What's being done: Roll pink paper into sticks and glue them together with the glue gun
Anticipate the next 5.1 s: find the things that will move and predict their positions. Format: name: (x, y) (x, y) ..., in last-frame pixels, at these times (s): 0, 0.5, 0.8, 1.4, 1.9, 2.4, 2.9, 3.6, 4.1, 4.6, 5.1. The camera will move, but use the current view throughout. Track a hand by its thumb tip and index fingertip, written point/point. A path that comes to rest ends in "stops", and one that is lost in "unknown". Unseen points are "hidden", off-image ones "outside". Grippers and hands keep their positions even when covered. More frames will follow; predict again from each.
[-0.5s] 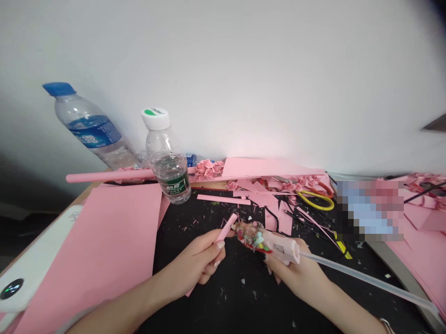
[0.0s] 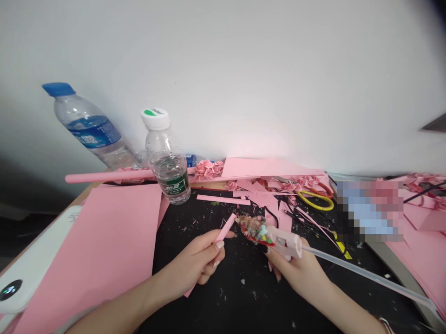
pale pink hot glue gun: (272, 237) (275, 233) (279, 240) (271, 249) (279, 237) (277, 242) (276, 238) (283, 231) (275, 240) (286, 230) (275, 245)
flattened pink paper stick: (217, 244) (216, 244) (212, 250) (213, 253) stops
left hand: (227, 241)/(233, 236) (227, 240)/(232, 238) (226, 235)/(234, 239) (229, 241)/(227, 254) (229, 240)/(226, 252) (226, 239)/(223, 251) (226, 240)/(224, 253) stops
right hand: (266, 247)/(274, 266) (268, 243)/(277, 262) (271, 249)/(274, 257) (266, 258)/(270, 264) (270, 246)/(276, 261) (269, 251)/(274, 261) (268, 247)/(277, 263) (270, 243)/(277, 261) (267, 246)/(273, 258) (272, 242)/(278, 260) (265, 255)/(273, 263)

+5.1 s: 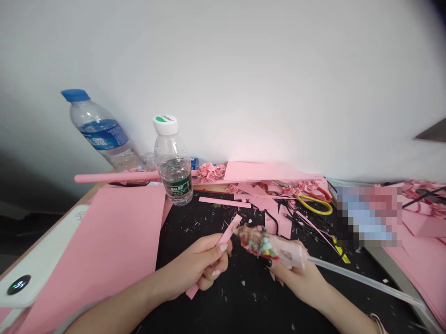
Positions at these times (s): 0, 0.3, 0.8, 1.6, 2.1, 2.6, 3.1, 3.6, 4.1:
pale pink hot glue gun: (275, 248) (274, 247) (279, 236) (271, 248) (281, 234) (271, 246) (281, 235) (269, 253) (281, 236)
right hand: (265, 257)/(272, 265) (265, 257)/(271, 265) (269, 249)/(276, 265) (266, 255)/(271, 266) (269, 248)/(276, 265) (265, 252)/(271, 263) (269, 249)/(277, 265) (264, 260)/(273, 268) (270, 249)/(278, 267)

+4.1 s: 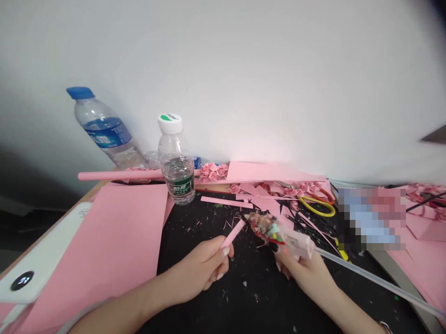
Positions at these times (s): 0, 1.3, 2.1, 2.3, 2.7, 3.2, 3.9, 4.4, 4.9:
pale pink hot glue gun: (284, 237) (280, 246) (279, 244) (276, 245) (279, 249) (267, 264) (269, 259) (278, 248) (275, 250)
left hand: (232, 246)/(231, 260) (231, 241)/(230, 251) (232, 242)/(227, 257) (232, 244)/(229, 257) (231, 244)/(231, 259) (232, 246)/(229, 262) (233, 244)/(231, 259) (232, 244)/(231, 259) (233, 243)/(229, 256)
right hand: (273, 250)/(280, 268) (271, 253)/(274, 257) (272, 253)/(274, 256) (270, 254)/(271, 258) (270, 257)/(270, 258) (264, 266)/(271, 270) (266, 265)/(273, 269) (271, 256)/(276, 265) (270, 257)/(275, 266)

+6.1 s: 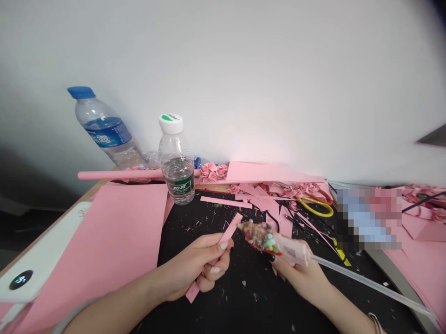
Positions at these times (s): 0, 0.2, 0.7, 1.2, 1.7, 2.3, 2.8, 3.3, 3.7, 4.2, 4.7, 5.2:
pale pink hot glue gun: (279, 245) (277, 249) (283, 247) (286, 242) (279, 244) (275, 247) (293, 228) (288, 240) (293, 221) (282, 219) (285, 222) (285, 222)
flattened pink paper stick: (216, 255) (216, 255) (215, 258) (219, 254) (223, 252) (222, 252) (218, 255) (217, 255) (214, 249) (208, 234) (206, 235) (204, 234)
flattened pink paper stick: (226, 201) (226, 201) (226, 201) (226, 201) (226, 201) (226, 201) (226, 201) (226, 201) (226, 201) (226, 201) (226, 201) (230, 212)
left hand: (231, 239)/(229, 250) (231, 239)/(228, 251) (230, 244)/(228, 254) (232, 243)/(230, 257) (232, 247)/(234, 259) (234, 245)/(234, 258) (232, 242)/(228, 256) (231, 242)/(227, 254) (227, 234)/(227, 247) (217, 225)/(224, 224) (219, 222)/(221, 213) (216, 222)/(219, 212)
right hand: (269, 256)/(272, 261) (269, 257)/(273, 261) (272, 257)/(273, 258) (275, 251)/(275, 258) (270, 253)/(274, 267) (270, 254)/(276, 266) (278, 239)/(284, 258) (273, 251)/(278, 264) (286, 229)/(291, 236) (290, 225)/(285, 207) (240, 206)/(232, 205) (238, 212)/(233, 211)

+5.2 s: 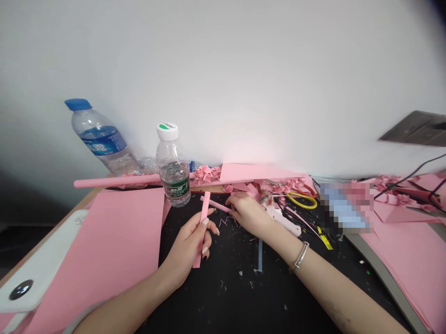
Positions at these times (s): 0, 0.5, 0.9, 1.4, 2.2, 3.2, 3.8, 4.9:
flattened pink paper stick: (202, 229) (201, 227) (205, 228) (202, 229) (207, 232) (219, 236) (219, 236) (225, 243)
flattened pink paper stick: (225, 209) (241, 217) (245, 231) (234, 249) (242, 241) (236, 250) (235, 252) (232, 251)
left hand: (213, 217)/(215, 210) (211, 216)/(213, 209) (214, 219)/(217, 215) (230, 239)/(216, 231) (218, 223)/(221, 225) (226, 233)/(235, 234) (226, 233)/(235, 233) (236, 258)/(239, 221)
right hand: (233, 209)/(228, 208) (248, 220)/(245, 219) (246, 241)/(250, 235) (236, 262)/(241, 251) (239, 255)/(249, 246) (237, 253)/(243, 251) (236, 258)/(242, 255) (232, 265)/(238, 264)

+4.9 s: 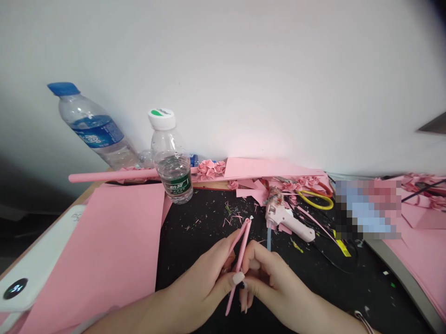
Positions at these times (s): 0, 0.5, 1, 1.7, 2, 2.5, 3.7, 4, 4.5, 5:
flattened pink paper stick: (229, 251) (229, 253) (232, 256) (236, 260) (234, 265) (233, 276) (233, 278) (230, 280) (232, 279) (232, 276)
flattened pink paper stick: (238, 266) (234, 264) (236, 264) (238, 264) (236, 268) (235, 280) (235, 283) (232, 284) (234, 283) (234, 280)
left hand: (243, 271)/(245, 226) (242, 260)/(249, 229) unknown
right hand: (237, 278)/(245, 277) (238, 277)/(238, 278) (272, 241)/(267, 231) (268, 244)/(263, 246) (267, 249)/(265, 252) (268, 248)/(270, 261) (264, 249)/(266, 267) (265, 240)/(265, 259) (267, 244)/(263, 260) (269, 243)/(262, 256)

